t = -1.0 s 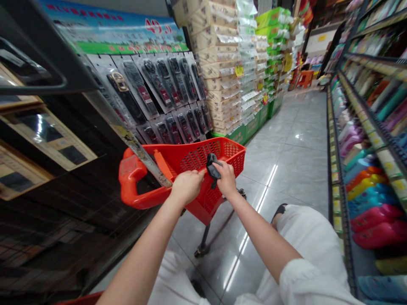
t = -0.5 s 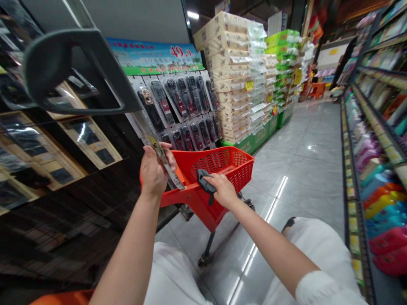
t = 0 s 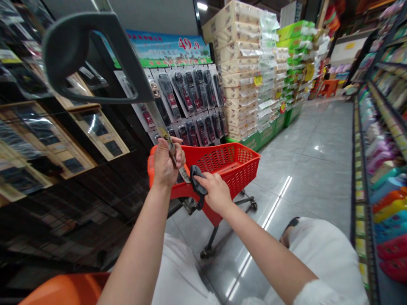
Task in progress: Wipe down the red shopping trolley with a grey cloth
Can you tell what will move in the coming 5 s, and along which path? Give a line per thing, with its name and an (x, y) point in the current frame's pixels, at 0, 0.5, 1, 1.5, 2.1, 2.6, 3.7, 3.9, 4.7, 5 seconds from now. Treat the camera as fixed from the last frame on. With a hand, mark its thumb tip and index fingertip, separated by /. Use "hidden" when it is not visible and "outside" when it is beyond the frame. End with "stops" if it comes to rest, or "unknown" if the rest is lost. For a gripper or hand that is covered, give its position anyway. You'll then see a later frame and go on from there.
red shopping trolley: (213, 175) (212, 171) (211, 169) (214, 171) (214, 171) (216, 169) (215, 169) (216, 170) (220, 167) (222, 166)
grey and yellow cloth: (198, 184) (198, 181) (251, 159) (203, 179) (218, 183) (257, 161) (214, 194) (219, 198) (249, 167) (243, 188)
left hand: (161, 134)/(180, 145) (163, 138)/(182, 158) (161, 142)/(179, 166) (164, 143)/(180, 167) (163, 142)/(179, 166) (167, 141)/(179, 166) (170, 140)/(184, 163) (170, 139)/(183, 163) (175, 141)/(185, 166) (178, 141)/(188, 166)
right hand: (207, 188)/(194, 176) (207, 189)/(194, 175) (257, 165)/(250, 156) (211, 191)/(203, 174) (222, 187)/(214, 180) (258, 169)/(256, 159) (218, 203)/(210, 191) (224, 201)/(215, 195) (246, 176)/(250, 162) (243, 189)/(242, 180)

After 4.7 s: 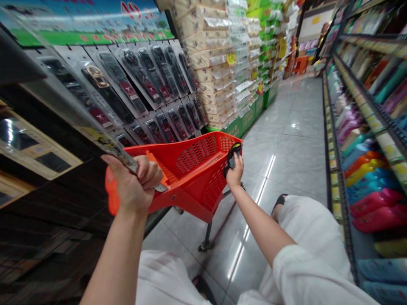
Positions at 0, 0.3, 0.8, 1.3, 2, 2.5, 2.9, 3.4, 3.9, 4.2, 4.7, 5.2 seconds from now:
red shopping trolley: (189, 171) (191, 169) (195, 166) (196, 165) (197, 165) (195, 167) (195, 166) (191, 168) (186, 171) (187, 171) (185, 173) (181, 176)
grey and yellow cloth: (231, 158) (229, 181) (226, 178) (217, 179) (217, 208) (219, 204) (224, 189) (203, 205) (198, 201) (187, 190) (188, 174) (196, 173)
left hand: (104, 150)/(139, 180) (109, 148)/(143, 179) (113, 144)/(146, 176) (126, 138)/(157, 168) (127, 137)/(158, 165) (124, 138)/(153, 167) (126, 137)/(154, 166) (124, 140)/(152, 166) (122, 141)/(152, 168) (120, 143)/(152, 168) (120, 143)/(150, 168) (118, 147)/(152, 169)
right hand: (230, 168)/(232, 153) (228, 182)/(227, 172) (225, 187)/(222, 176) (218, 192)/(216, 175) (217, 217)/(212, 207) (218, 204)/(216, 199) (220, 191)/(221, 185) (201, 206)/(208, 195) (197, 206)/(199, 193) (187, 197)/(186, 180) (193, 185)/(181, 173) (199, 188)/(190, 168)

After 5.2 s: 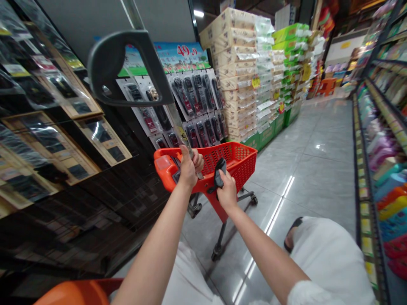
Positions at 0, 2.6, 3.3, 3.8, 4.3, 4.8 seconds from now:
red shopping trolley: (215, 170) (213, 168) (211, 174) (209, 176) (206, 178) (213, 172)
grey and yellow cloth: (219, 174) (217, 212) (230, 168) (237, 170) (213, 184) (238, 172)
left hand: (181, 144)/(194, 163) (180, 140)/(192, 161) (173, 144)/(185, 166) (167, 148)/(181, 170) (170, 151)/(190, 170) (185, 165)/(188, 159)
right hand: (221, 187)/(215, 169) (219, 205)/(223, 195) (233, 178)/(225, 167) (243, 178)/(234, 167) (218, 190)/(209, 178) (240, 180)/(234, 165)

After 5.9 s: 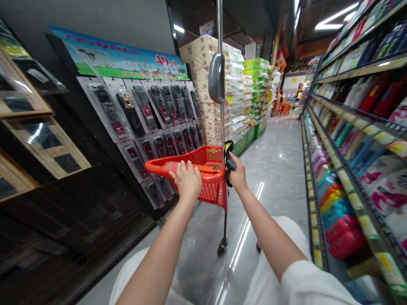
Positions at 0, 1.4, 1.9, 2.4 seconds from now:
grey and yellow cloth: (229, 161) hidden (233, 187) (230, 212)
left hand: (196, 169)/(191, 162) (190, 169)/(185, 173) stops

